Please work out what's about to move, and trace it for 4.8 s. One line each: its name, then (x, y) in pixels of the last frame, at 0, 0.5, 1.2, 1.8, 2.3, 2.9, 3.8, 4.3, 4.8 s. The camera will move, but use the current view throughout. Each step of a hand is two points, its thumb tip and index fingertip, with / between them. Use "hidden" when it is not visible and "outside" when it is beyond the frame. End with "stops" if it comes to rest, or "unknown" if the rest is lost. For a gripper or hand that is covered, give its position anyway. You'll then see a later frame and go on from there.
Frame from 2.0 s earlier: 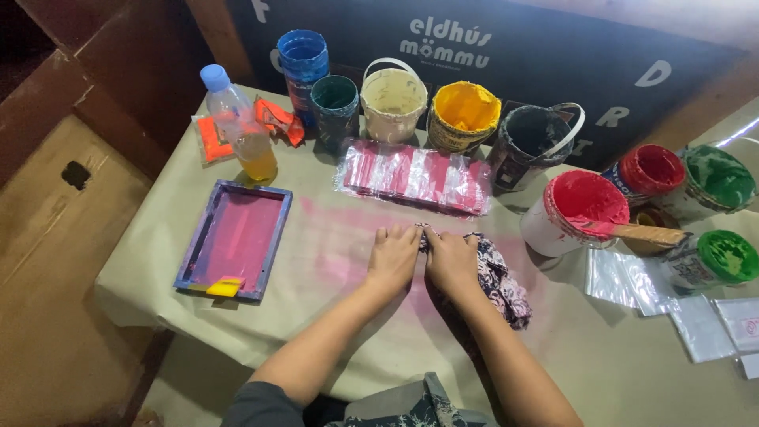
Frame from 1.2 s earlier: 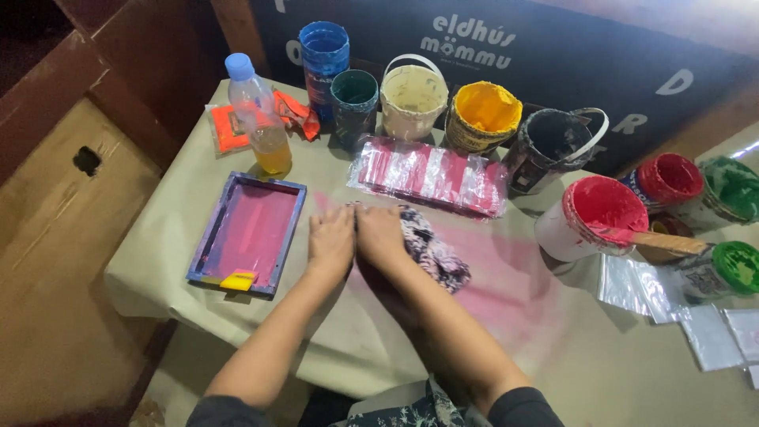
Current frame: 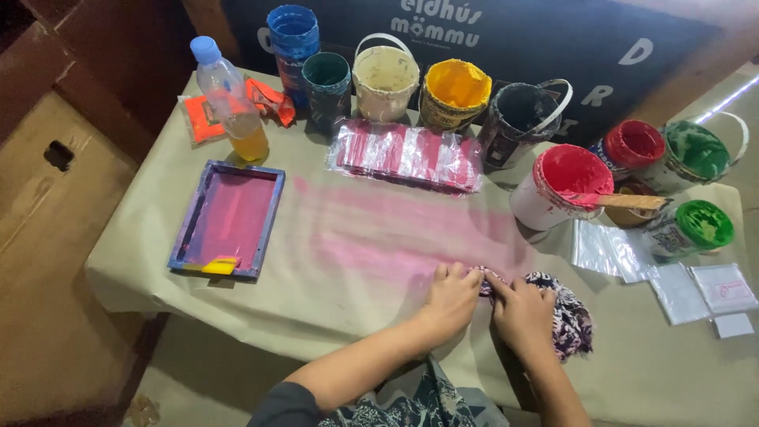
black and pink patterned cloth: (557, 312) (526, 304) (443, 273) (446, 287) (447, 289) (448, 288) (452, 288) (445, 288) (423, 286)
left hand: (468, 297)/(475, 284) (424, 281)/(436, 269) (341, 267)/(351, 251) (346, 284)/(358, 262) (348, 282)/(357, 260) (349, 278)/(356, 258) (350, 275)/(360, 254) (335, 278)/(350, 257) (326, 286)/(332, 267)
right hand: (501, 297)/(487, 273) (455, 282)/(443, 263) (368, 266)/(359, 245) (372, 279)/(362, 261) (372, 277)/(363, 259) (369, 277)/(361, 257) (378, 267)/(367, 251) (367, 269)/(356, 250) (349, 281)/(337, 259)

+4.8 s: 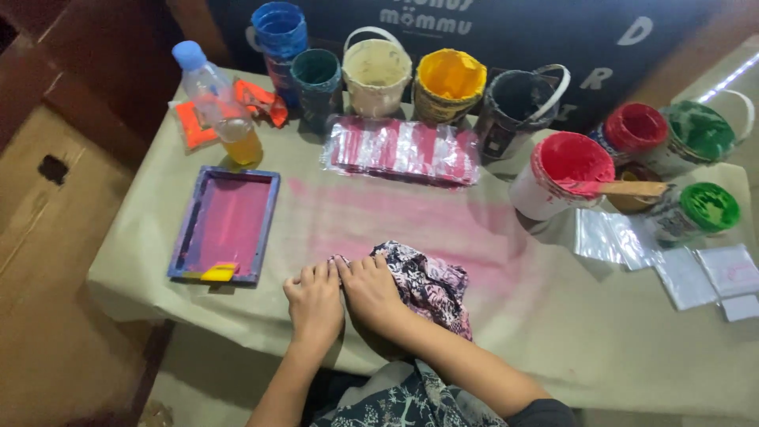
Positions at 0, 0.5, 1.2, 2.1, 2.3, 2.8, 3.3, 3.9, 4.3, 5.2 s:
black and pink patterned cloth: (425, 282) (526, 299) (539, 277) (548, 296) (545, 279) (543, 291) (549, 308) (540, 282) (576, 335) (579, 308)
left hand: (327, 287)/(333, 268) (436, 282)/(447, 263) (450, 236)/(461, 223) (450, 259)/(462, 246) (454, 230)/(466, 220) (450, 246)/(464, 235) (442, 268)/(459, 256) (457, 229)/(466, 218) (484, 281)/(496, 271) (487, 255)/(498, 238)
right hand: (350, 281)/(337, 260) (463, 282)/(454, 262) (480, 240)/(469, 220) (480, 264)/(467, 244) (484, 237)/(473, 218) (480, 251)/(470, 232) (478, 274)/(467, 253) (485, 233)/(475, 217) (512, 294)/(504, 271) (518, 262)/(507, 240)

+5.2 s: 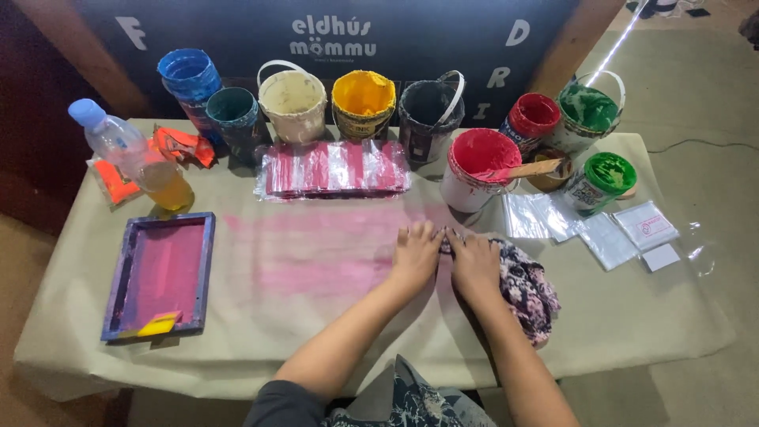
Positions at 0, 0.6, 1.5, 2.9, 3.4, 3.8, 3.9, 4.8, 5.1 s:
black and pink patterned cloth: (522, 285) (522, 302) (393, 242) (377, 240) (420, 241) (479, 254) (493, 259) (435, 250) (383, 238)
left hand: (434, 252)/(441, 234) (423, 260)/(434, 246) (295, 231)/(302, 216) (296, 242)/(301, 223) (341, 237)/(347, 218) (411, 231)/(414, 225) (426, 232)/(428, 227) (343, 223)/(351, 212) (288, 227)/(297, 211)
right hand: (461, 253)/(447, 233) (454, 270)/(442, 245) (318, 229)/(312, 213) (318, 234)/(308, 220) (365, 228)/(354, 216) (423, 228)/(415, 218) (438, 227)/(429, 219) (360, 231)/(354, 211) (309, 229)/(301, 209)

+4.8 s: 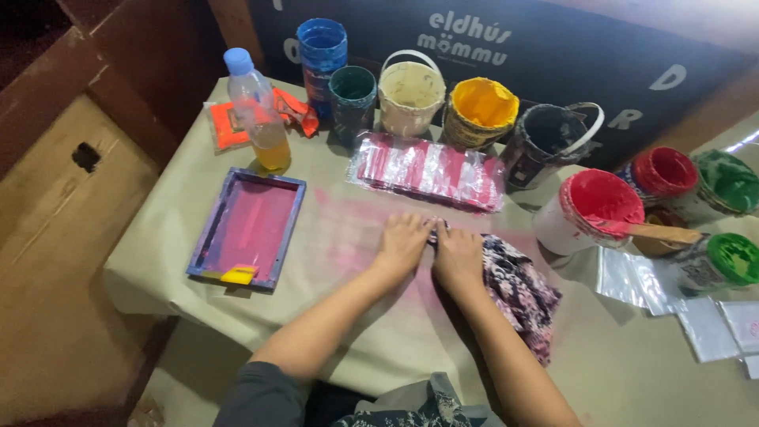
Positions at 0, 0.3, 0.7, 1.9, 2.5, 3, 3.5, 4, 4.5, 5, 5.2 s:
black and pink patterned cloth: (516, 287) (465, 259) (424, 249) (670, 380) stops
strip of clear plastic bags: hidden hidden hidden hidden (629, 285) (623, 280) (625, 280) (627, 284) (532, 276) (437, 251) (426, 246)
left hand: (424, 231)/(435, 222) (371, 219)/(384, 206) (337, 229)/(336, 219) (563, 345)/(576, 332) (602, 297)/(604, 297) (603, 287)/(599, 284) (608, 284)/(606, 284) (611, 297)/(609, 302) (472, 254)/(483, 257) (376, 244)/(388, 234) (372, 241)/(376, 228)
right hand: (440, 244)/(439, 222) (390, 227)/(388, 206) (345, 228)/(337, 211) (607, 354)/(588, 333) (653, 287)/(647, 280) (605, 299)/(602, 292) (623, 294)/(628, 293) (631, 299)/(637, 293) (634, 295)/(641, 287) (518, 278)/(513, 265) (471, 270)/(470, 256)

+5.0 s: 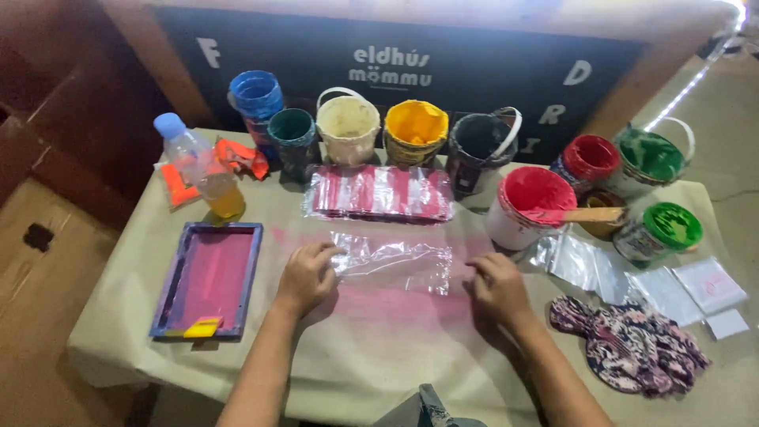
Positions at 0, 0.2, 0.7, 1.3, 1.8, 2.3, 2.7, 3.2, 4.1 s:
strip of clear plastic bags: (391, 263) (382, 260) (384, 261) (359, 256) (357, 255) (355, 256) (353, 255) (352, 254) (347, 258)
left hand: (332, 267)/(342, 255) (329, 265)/(332, 252) (334, 267)/(335, 260) (299, 258)/(284, 238) (320, 263)/(315, 258) (324, 261)/(316, 248) (316, 259)/(311, 245) (310, 260)/(308, 248) (297, 258)/(296, 249)
right hand: (475, 275)/(468, 263) (431, 276)/(427, 262) (433, 276)/(432, 259) (425, 281)/(423, 261) (433, 278)/(433, 258) (426, 281)/(424, 265) (436, 273)/(425, 260) (439, 280)/(417, 273) (432, 286)/(412, 276)

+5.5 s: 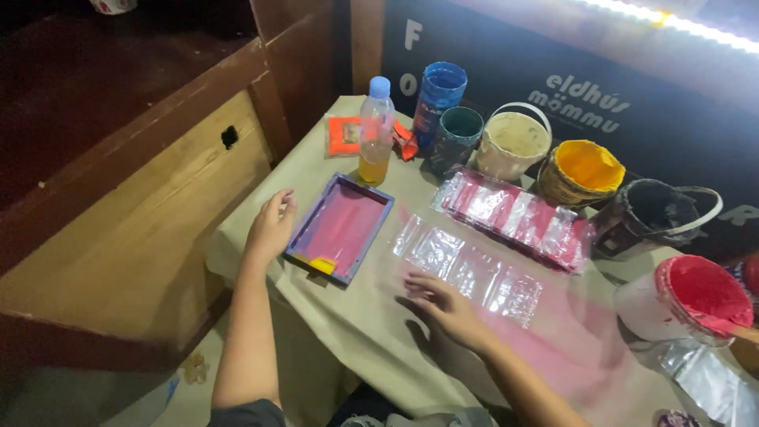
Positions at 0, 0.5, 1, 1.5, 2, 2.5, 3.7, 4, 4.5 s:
blue screen printing frame with yellow squeegee: (340, 228) (342, 224) (442, 260) (517, 301) (527, 306) (519, 311) (518, 304) stops
left hand: (292, 200)/(293, 193) (308, 208)/(306, 208) (406, 266)/(400, 243) (481, 297)/(486, 271) (473, 303)/(485, 288) (473, 302)/(482, 290) (473, 311)/(483, 292) (471, 306)/(481, 292) (469, 306)/(478, 290)
right hand: (414, 298)/(404, 282) (367, 262)/(369, 234) (482, 299)/(490, 268) (554, 345)/(567, 323) (563, 348)/(577, 324) (558, 349)/(565, 326) (550, 345)/(567, 321) (546, 345)/(559, 319) (545, 343)/(555, 319)

